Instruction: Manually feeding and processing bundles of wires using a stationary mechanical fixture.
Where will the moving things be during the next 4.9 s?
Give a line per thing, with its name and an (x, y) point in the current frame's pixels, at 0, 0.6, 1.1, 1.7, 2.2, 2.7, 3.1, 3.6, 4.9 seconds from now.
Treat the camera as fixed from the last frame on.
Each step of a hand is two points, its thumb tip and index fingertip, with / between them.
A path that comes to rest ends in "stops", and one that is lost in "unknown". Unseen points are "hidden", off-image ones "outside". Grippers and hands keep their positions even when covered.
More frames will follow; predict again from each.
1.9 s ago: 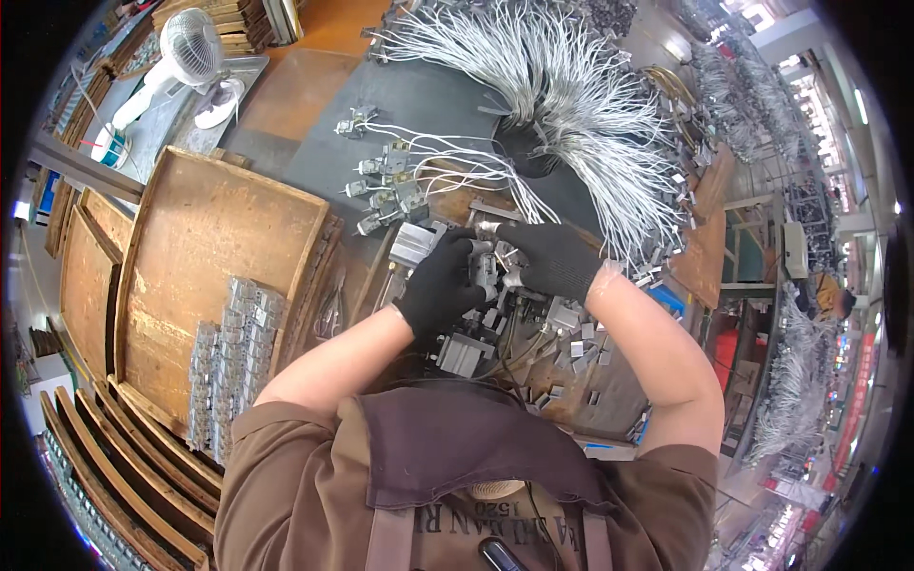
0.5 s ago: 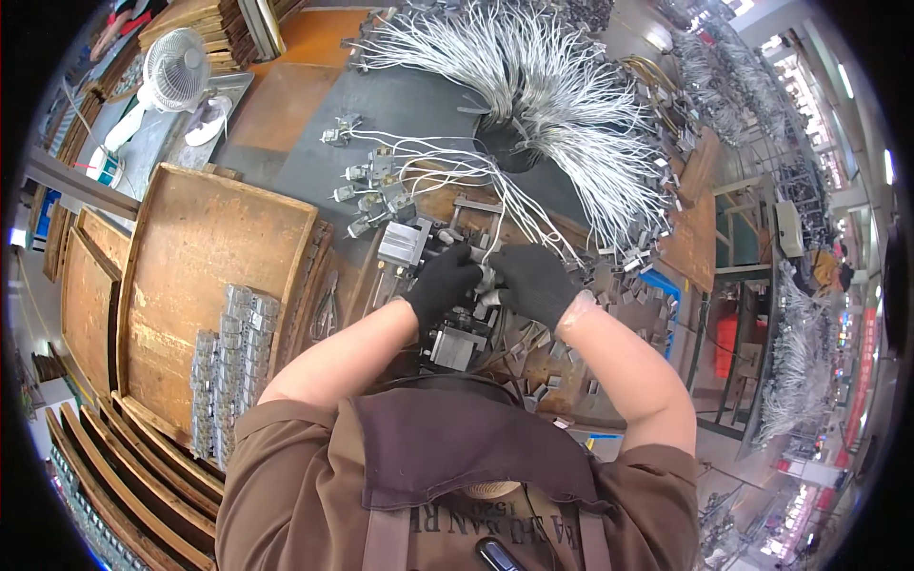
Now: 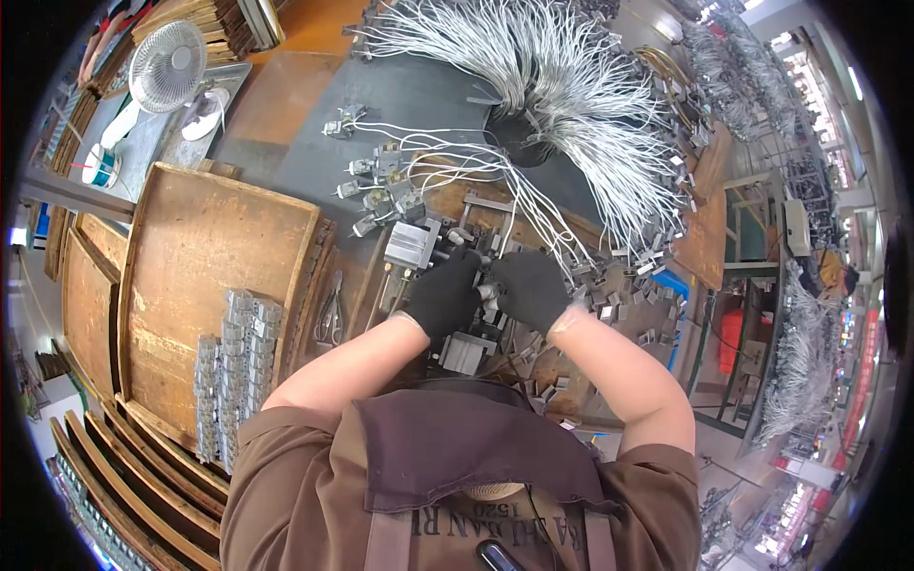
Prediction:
small metal motor part: (484, 280) (488, 274) (484, 288) (484, 288) (484, 288) (502, 270) (409, 183) hidden hidden
small metal motor part: hidden hidden hidden (213, 340) (227, 271) (522, 283) (411, 178) (483, 267) (479, 269)
white wire lead with capacitor: (507, 228) (506, 231) (504, 233) (504, 233) (504, 233) (511, 218) (457, 172) hidden hidden
white wire lead with capacitor: hidden hidden hidden hidden (560, 243) (572, 240) (523, 187) (527, 207) (519, 209)
left hand: (491, 290)/(481, 260) (488, 282)/(473, 254) (356, 295)/(353, 266) (216, 346)/(212, 330) (242, 271)/(243, 262) (526, 271)/(520, 267) (416, 198)/(406, 155) (478, 287)/(476, 245) (480, 293)/(477, 255)
right hand: (506, 296)/(501, 284) (506, 290)/(512, 279) (589, 224)/(585, 203) (504, 221)/(508, 223) (520, 326)/(516, 302) (596, 306)/(591, 301) (522, 256)/(505, 237) (511, 280)/(477, 234) (499, 288)/(468, 235)

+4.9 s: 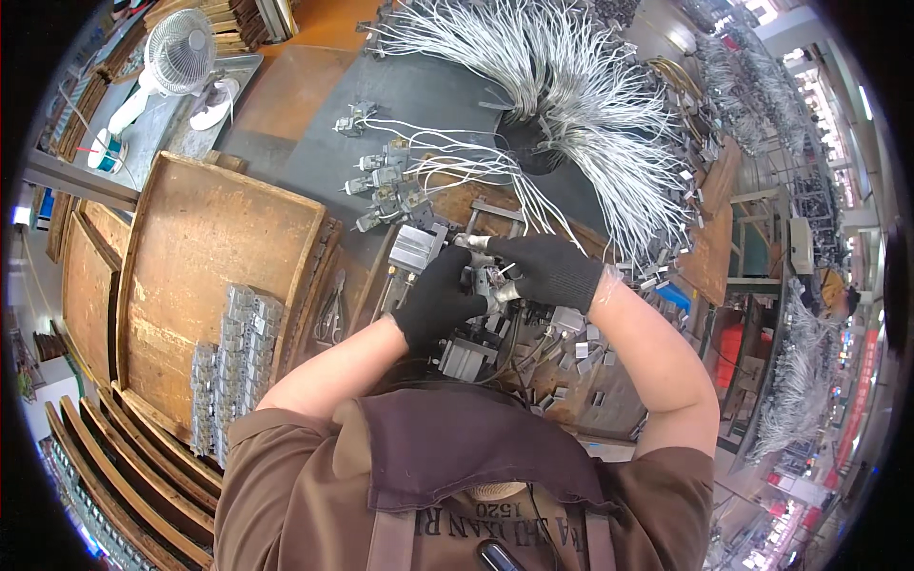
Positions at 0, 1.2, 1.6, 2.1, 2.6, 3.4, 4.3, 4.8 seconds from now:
small metal motor part: (484, 278) (496, 295) (487, 291) (499, 288) (493, 298) (493, 298) (503, 280) (430, 189)
small metal motor part: hidden hidden hidden hidden hidden (205, 351) (511, 287) (436, 192)
white wire lead with capacitor: (528, 220) (515, 243) (513, 241) (518, 240) (516, 243) (516, 243) (518, 234) (476, 180)
white wire lead with capacitor: hidden hidden hidden hidden hidden hidden (575, 249) (541, 210)
left hand: (484, 301)/(483, 263) (500, 298)/(499, 278) (494, 305)/(492, 264) (499, 294)/(490, 264) (449, 318)/(438, 277) (209, 355)/(207, 347) (504, 292)/(502, 274) (432, 212)/(431, 175)
right hand: (503, 298)/(475, 243) (512, 312)/(507, 290) (507, 306)/(501, 291) (510, 297)/(516, 283) (581, 275)/(582, 263) (575, 219)/(558, 208) (590, 314)/(584, 307) (548, 279)/(536, 268)

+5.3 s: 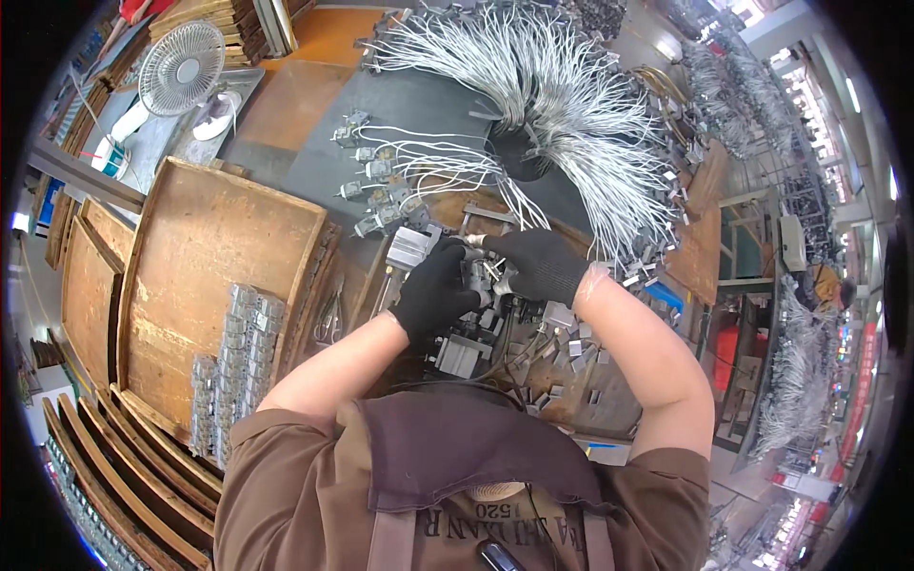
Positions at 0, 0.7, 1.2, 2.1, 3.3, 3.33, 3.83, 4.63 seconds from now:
small metal motor part: (480, 271) (480, 271) (476, 269) (487, 284) (486, 294) stops
white wire lead with capacitor: (526, 214) (519, 211) (519, 212) (508, 241) stops
left hand: (478, 295)/(479, 254) (477, 292)/(479, 257) (474, 288)/(476, 252) (492, 292)/(491, 272) (476, 297)/(465, 270) (474, 301)/(464, 273) (451, 318)/(442, 299) (380, 313)/(372, 290)
right hand: (506, 278)/(479, 244) (501, 279)/(468, 233) (499, 275)/(470, 238) (495, 308)/(495, 280) (543, 265)/(548, 258) (564, 251)/(564, 245) (558, 255)/(565, 247) (581, 270)/(590, 251)

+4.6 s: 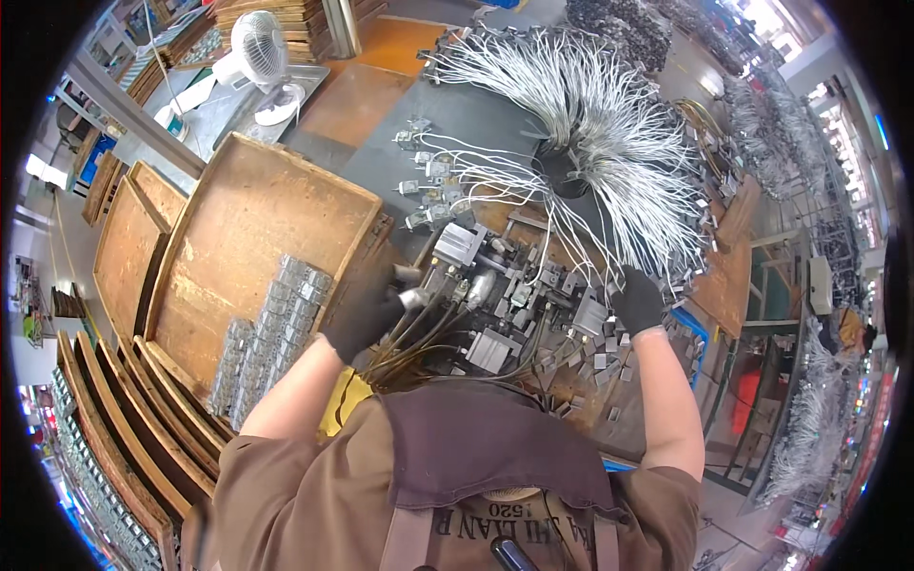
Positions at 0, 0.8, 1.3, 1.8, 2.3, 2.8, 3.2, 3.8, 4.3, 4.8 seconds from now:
small metal motor part: (523, 295) (523, 295) (523, 295) (523, 295) (523, 295) (523, 295) (523, 295) (522, 287) (457, 181) hidden
small metal motor part: hidden hidden hidden hidden hidden hidden (239, 327) (512, 272) (458, 174) (514, 275)
white wire lead with capacitor: (546, 246) (546, 246) (546, 246) (546, 246) (546, 246) (546, 246) (546, 246) (540, 240) (504, 185) hidden
white wire lead with capacitor: hidden hidden hidden hidden (577, 271) (560, 216) (554, 219) (575, 245) (553, 202) (562, 231)
left hand: (420, 297)/(414, 277) (395, 301)/(396, 291) (402, 303)/(402, 294) (412, 303)/(414, 293) (391, 303)/(391, 288) (232, 305)/(223, 284) (244, 336)/(240, 327) (516, 289)/(517, 270) (474, 202)/(478, 187) (514, 297)/(516, 259)
right hand: (610, 284)/(620, 268) (600, 276)/(618, 268) (630, 289)/(636, 277) (619, 282)/(625, 262) (567, 305)/(586, 272) (557, 245)/(559, 237) (526, 260)/(528, 267) (570, 314)/(575, 299) (541, 275)/(536, 254) (532, 287)/(516, 245)

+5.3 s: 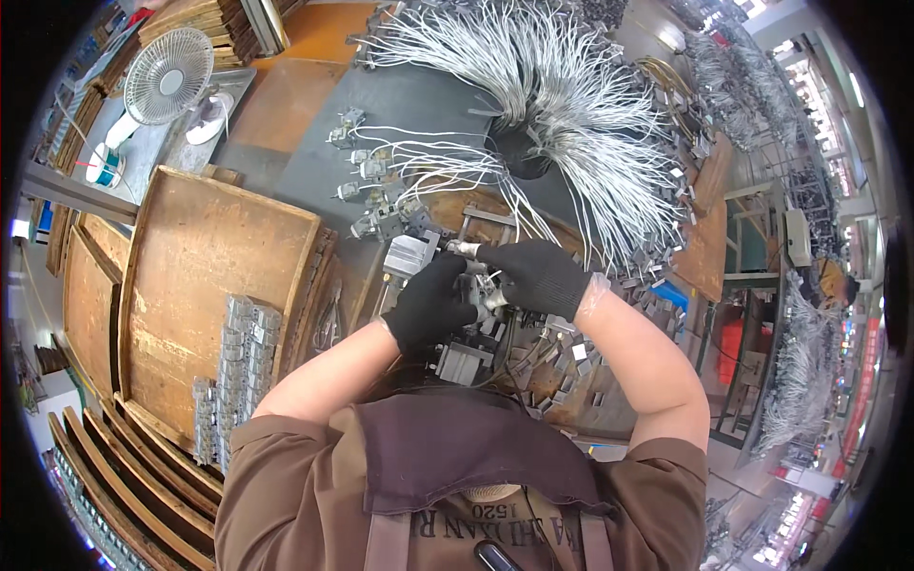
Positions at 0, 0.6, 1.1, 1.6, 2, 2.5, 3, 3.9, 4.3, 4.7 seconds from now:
small metal motor part: (478, 285) (477, 282) (488, 300) (488, 291) (488, 288) (491, 297) (491, 297) (495, 283) (422, 201) hidden
small metal motor part: hidden hidden hidden hidden hidden hidden (208, 381) (501, 280) (426, 199) (481, 278)
white wire lead with capacitor: (520, 224) (512, 225) (504, 247) (505, 243) (497, 234) (512, 237) (512, 237) (505, 233) (465, 186) hidden
white wire lead with capacitor: hidden hidden hidden hidden hidden hidden hidden (568, 248) (519, 202) (520, 220)
left hand: (475, 308)/(478, 270) (477, 283)/(480, 265) (491, 309)/(488, 286) (492, 298)/(478, 273) (489, 294)/(473, 265) (273, 317)/(261, 281) (208, 391)/(204, 376) (496, 290)/(499, 276) (444, 225)/(448, 209) (475, 301)/(473, 259)
right hand: (499, 294)/(473, 250) (492, 281)/(467, 247) (504, 317)/(499, 292) (502, 306)/(502, 284) (500, 302)/(503, 285) (603, 261)/(607, 245) (508, 166)/(513, 171) (581, 317)/(581, 308) (536, 276)/(519, 265) (502, 294)/(477, 244)

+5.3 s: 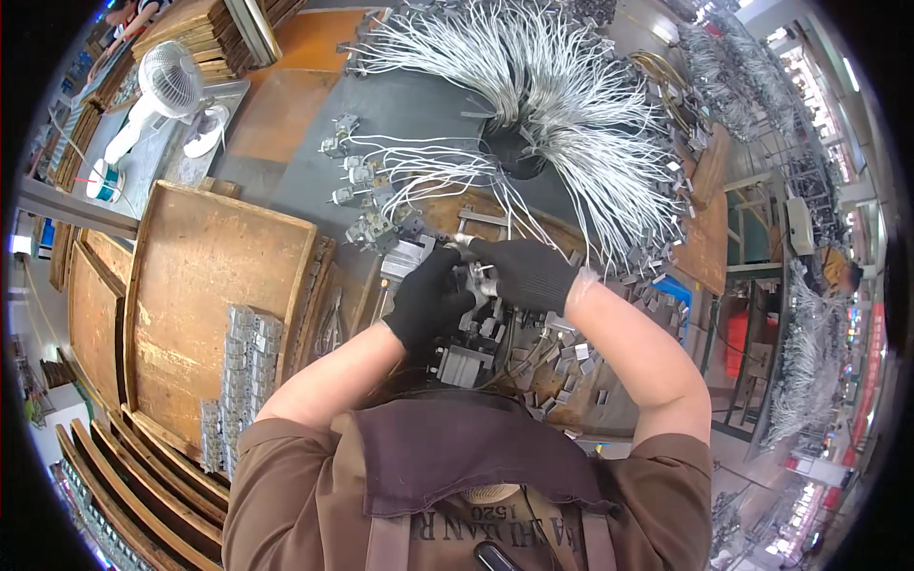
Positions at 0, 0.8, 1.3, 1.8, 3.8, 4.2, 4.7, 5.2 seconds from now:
small metal motor part: (476, 277) (489, 300) (485, 294) (486, 294) (494, 293) (416, 211) (403, 230) (403, 230)
small metal motor part: hidden hidden hidden hidden (513, 290) (416, 202) (476, 278) (481, 277)
white wire lead with capacitor: (510, 221) (500, 244) (499, 241) (497, 237) (498, 237) (455, 180) hidden hidden
white wire lead with capacitor: hidden hidden hidden hidden (551, 241) (508, 195) (512, 220) (511, 220)
left hand: (473, 294)/(471, 257) (493, 313)/(486, 281) (485, 307)/(479, 276) (480, 297)/(469, 265) (519, 300)/(517, 281) (433, 226)/(423, 201) (479, 302)/(476, 256) (475, 292)/(477, 259)
right hand: (493, 287)/(460, 247) (506, 315)/(500, 293) (499, 304)/(500, 286) (502, 289)/(513, 276) (568, 301)/(566, 297) (506, 269)/(488, 244) (495, 300)/(468, 245) (491, 286)/(469, 243)

